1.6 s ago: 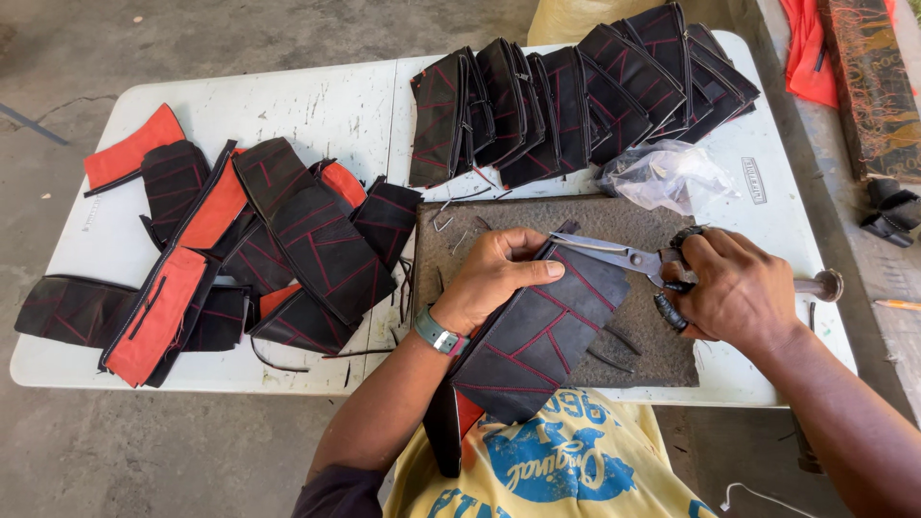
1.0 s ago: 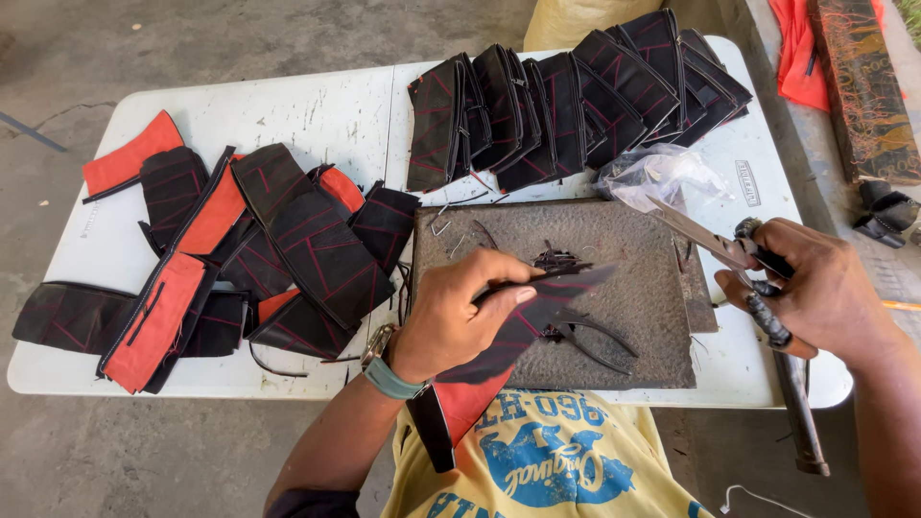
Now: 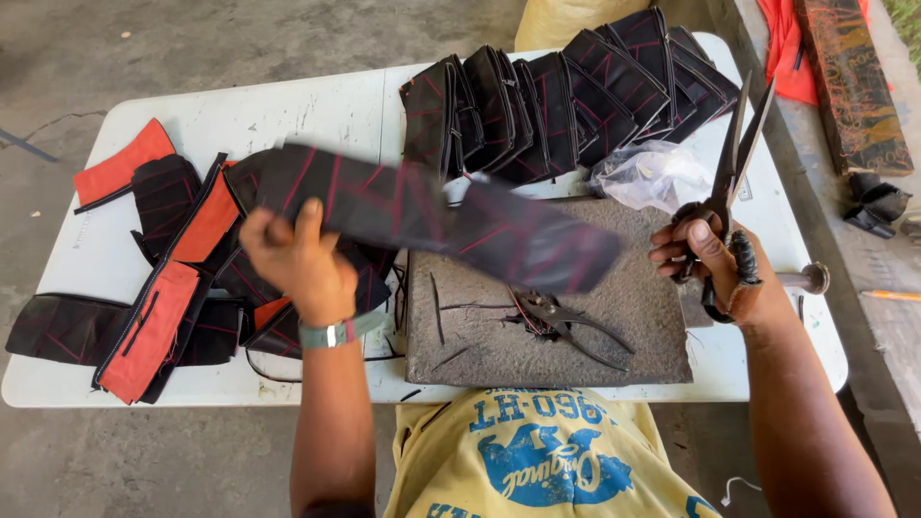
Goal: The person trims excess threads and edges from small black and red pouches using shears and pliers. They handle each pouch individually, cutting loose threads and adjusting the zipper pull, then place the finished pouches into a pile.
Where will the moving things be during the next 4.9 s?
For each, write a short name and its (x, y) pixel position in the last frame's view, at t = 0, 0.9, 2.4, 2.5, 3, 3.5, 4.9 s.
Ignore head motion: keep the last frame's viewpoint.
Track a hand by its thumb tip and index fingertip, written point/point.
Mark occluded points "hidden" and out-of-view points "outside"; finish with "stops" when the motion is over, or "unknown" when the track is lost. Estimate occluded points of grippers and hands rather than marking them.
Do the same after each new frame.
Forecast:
large metal shears with wrapped handles: (718, 209) (682, 246) (650, 260) (648, 257) (649, 255) (651, 208) (583, 235)
black zip pouch with red lining: (432, 216) (449, 261) (461, 307) (460, 308) (459, 308) (432, 304) (411, 303)
left hand: (314, 203)/(269, 200) (481, 218)/(442, 217) (475, 248)/(484, 214) (474, 247)/(482, 214) (476, 250)/(482, 212) (523, 352)/(516, 353) (535, 322)/(529, 319)
right hand: (697, 227)/(675, 233) (649, 268)/(696, 264) (683, 275)/(698, 241) (685, 278)/(700, 246) (676, 265)/(698, 244) (613, 275)/(630, 254) (566, 260)/(600, 249)

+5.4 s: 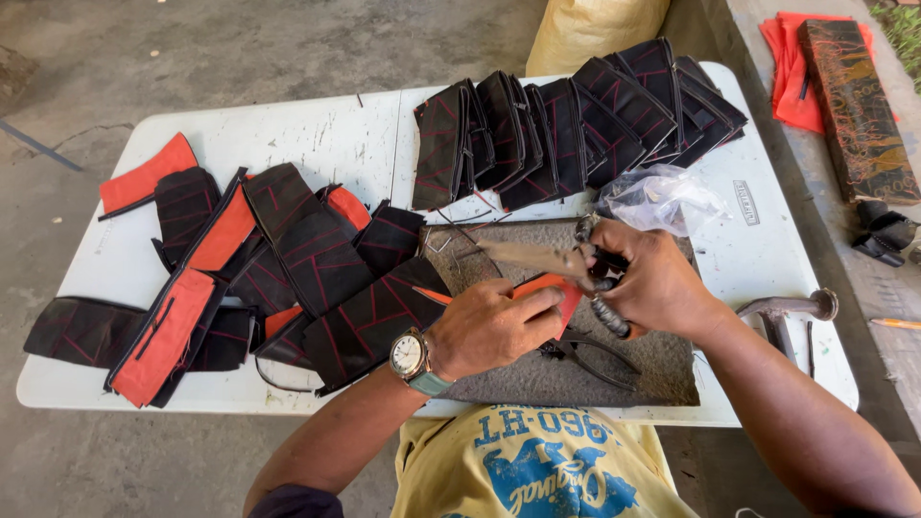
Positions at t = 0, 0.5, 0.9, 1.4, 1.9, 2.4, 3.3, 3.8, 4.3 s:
large metal shears with wrapped handles: (576, 266) (712, 290) (690, 300) (679, 297) (683, 304) (736, 267) (760, 229) stops
black zip pouch with red lining: (424, 307) (436, 306) (434, 306) (433, 304) (433, 303) (426, 283) (487, 315) (506, 317) (509, 310)
left hand: (548, 328)/(550, 323) (545, 328)/(540, 325) (546, 334)/(538, 332) (546, 332)/(538, 331) (546, 333)/(538, 331) (499, 267)/(514, 252) (452, 318)/(449, 281) (527, 359)/(534, 332) (534, 352)/(528, 343)
right hand: (586, 279)/(599, 264) (710, 318)/(738, 293) (737, 336)/(738, 309) (752, 343)/(755, 326) (733, 344)/(766, 332) (781, 310)/(775, 285) (751, 244)/(762, 225) (652, 206)/(658, 198) (651, 206)/(662, 202)

